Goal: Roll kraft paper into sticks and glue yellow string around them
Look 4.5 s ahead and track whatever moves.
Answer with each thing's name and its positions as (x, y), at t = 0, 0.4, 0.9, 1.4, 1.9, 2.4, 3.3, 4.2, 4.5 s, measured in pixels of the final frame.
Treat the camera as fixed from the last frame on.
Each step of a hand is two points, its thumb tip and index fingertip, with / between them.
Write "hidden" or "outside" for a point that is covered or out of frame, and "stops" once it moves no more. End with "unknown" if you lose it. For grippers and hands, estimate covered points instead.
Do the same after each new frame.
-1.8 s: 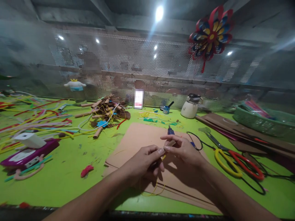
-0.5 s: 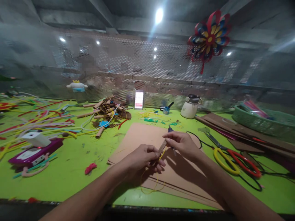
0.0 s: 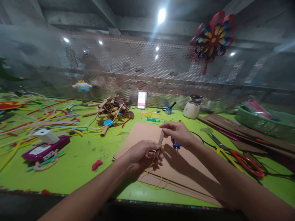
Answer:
folded brown paper stick: (159, 144) (156, 138) (156, 137) (153, 140) (152, 139) (151, 139) (154, 141) stops
blue hot glue gun: (176, 144) (176, 144) (176, 144) (176, 144) (176, 138) (180, 137) (179, 144) stops
left hand: (161, 148)/(164, 151) (155, 142)/(159, 144) (159, 140)/(161, 142) (154, 136)/(154, 138) (151, 134)/(153, 136) (150, 135)/(152, 136) (155, 136)/(154, 139) stops
right hand: (162, 130)/(159, 129) (166, 134)/(166, 140) (156, 150)/(156, 152) (166, 141)/(166, 147) (182, 144)/(179, 140) (184, 140)/(181, 137) (187, 154)/(180, 151) (188, 155)/(183, 156) (187, 154)/(183, 157)

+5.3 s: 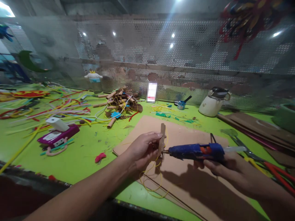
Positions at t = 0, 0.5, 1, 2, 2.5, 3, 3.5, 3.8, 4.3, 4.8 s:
folded brown paper stick: (162, 141) (162, 141) (161, 138) (163, 140) (162, 145) (162, 143) (153, 132) (158, 136) (164, 144) (168, 145)
yellow string: (154, 177) (154, 177) (156, 174) (157, 180) (159, 180) (159, 180) (156, 168) (157, 170) (159, 175) (161, 177)
blue hot glue gun: (195, 152) (194, 149) (202, 132) (192, 143) stops
left hand: (163, 137)/(162, 138) (163, 136)/(163, 138) (162, 135)/(161, 138) (164, 137)/(164, 138) (162, 140)/(160, 143) (164, 139)/(162, 141) (151, 127)/(152, 130) (159, 132)/(157, 135) (166, 138)/(163, 141) (169, 140)/(168, 141)
right hand: (204, 165)/(196, 166) (202, 162)/(197, 167) (201, 143)/(199, 143) (163, 154)/(167, 161) (162, 158)/(168, 164) (163, 158)/(168, 165) (183, 143)/(180, 141) (194, 136)/(190, 147) (190, 139)/(190, 150) (171, 149)/(177, 160)

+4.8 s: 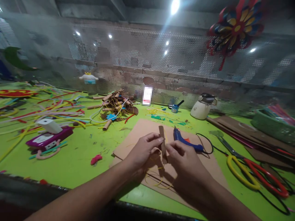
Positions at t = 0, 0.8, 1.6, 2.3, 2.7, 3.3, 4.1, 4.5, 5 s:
folded brown paper stick: (163, 144) (160, 144) (159, 146) (147, 143) (151, 158) (169, 138) (166, 140) (166, 139) (163, 140)
yellow string: (158, 174) (156, 175) (153, 175) (146, 180) (146, 184) (152, 157) (153, 162) (154, 162) (152, 159)
left hand: (164, 140)/(163, 141) (160, 135)/(161, 139) (158, 132)/(159, 133) (150, 129)/(153, 130) unknown
right hand: (166, 148)/(172, 158) (160, 156)/(162, 167) (164, 161)/(165, 169) (166, 153)/(159, 141) (158, 153)/(147, 149) (169, 143)/(166, 139) (164, 145)/(161, 136) (162, 143)/(159, 135) (157, 146)/(153, 144)

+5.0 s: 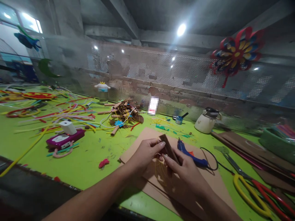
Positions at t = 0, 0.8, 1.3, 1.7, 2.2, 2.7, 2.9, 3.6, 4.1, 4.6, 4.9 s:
folded brown paper stick: (170, 150) (175, 146) (166, 146) (169, 150) (171, 156) (170, 158) stops
yellow string: (159, 167) (165, 170) (163, 167) (160, 176) (162, 185) stops
left hand: (168, 145)/(169, 151) (172, 149)/(171, 158) (173, 146)/(173, 151) (171, 147)/(175, 156) (174, 162)/(174, 166) (168, 162)/(171, 169) (169, 163)/(170, 168) (168, 159)/(172, 166) (169, 157)/(173, 166) (169, 158)/(174, 170) (170, 158)/(175, 170)
right hand: (165, 155)/(160, 153) (171, 151)/(170, 141) (164, 158)/(163, 143) (185, 144)/(184, 136) (175, 152)/(173, 143) (174, 152)/(174, 144) (173, 153)/(174, 144) (173, 154)/(173, 143) (173, 155)/(173, 141) (173, 155)/(172, 142) (173, 154)/(172, 142)

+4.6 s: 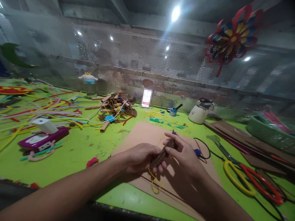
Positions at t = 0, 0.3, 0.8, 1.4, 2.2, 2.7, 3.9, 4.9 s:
folded brown paper stick: (163, 154) (163, 154) (162, 154) (162, 146) (160, 150) (147, 161) outside hidden
yellow string: (153, 180) (154, 180) (155, 180) (154, 176) (154, 181) (145, 203) outside hidden
left hand: (162, 152)/(167, 163) (163, 152)/(168, 164) (163, 153)/(166, 165) (165, 146)/(164, 151) (164, 151)/(160, 153) (154, 175)/(155, 164) outside outside
right hand: (166, 148)/(165, 135) (166, 147)/(165, 135) (168, 149)/(166, 135) (171, 139)/(173, 131) (170, 135)/(167, 131) (152, 179)/(156, 151) outside unknown

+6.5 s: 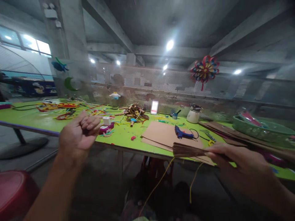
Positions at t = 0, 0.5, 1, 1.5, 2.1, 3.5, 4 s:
folded brown paper stick: (192, 151) (184, 146) (188, 138) (192, 121) (186, 125) (159, 128) (161, 124)
yellow string: (164, 175) (163, 173) (164, 170) (173, 143) (165, 147) (168, 136) (184, 133)
left hand: (90, 112)/(83, 122) (82, 115)/(77, 124) unknown
right hand: (208, 154)/(204, 154) (200, 149)/(198, 149) (203, 141)/(202, 142) (204, 122)/(204, 125) (189, 126)/(189, 126) (169, 132)/(165, 128) (191, 135)/(187, 138)

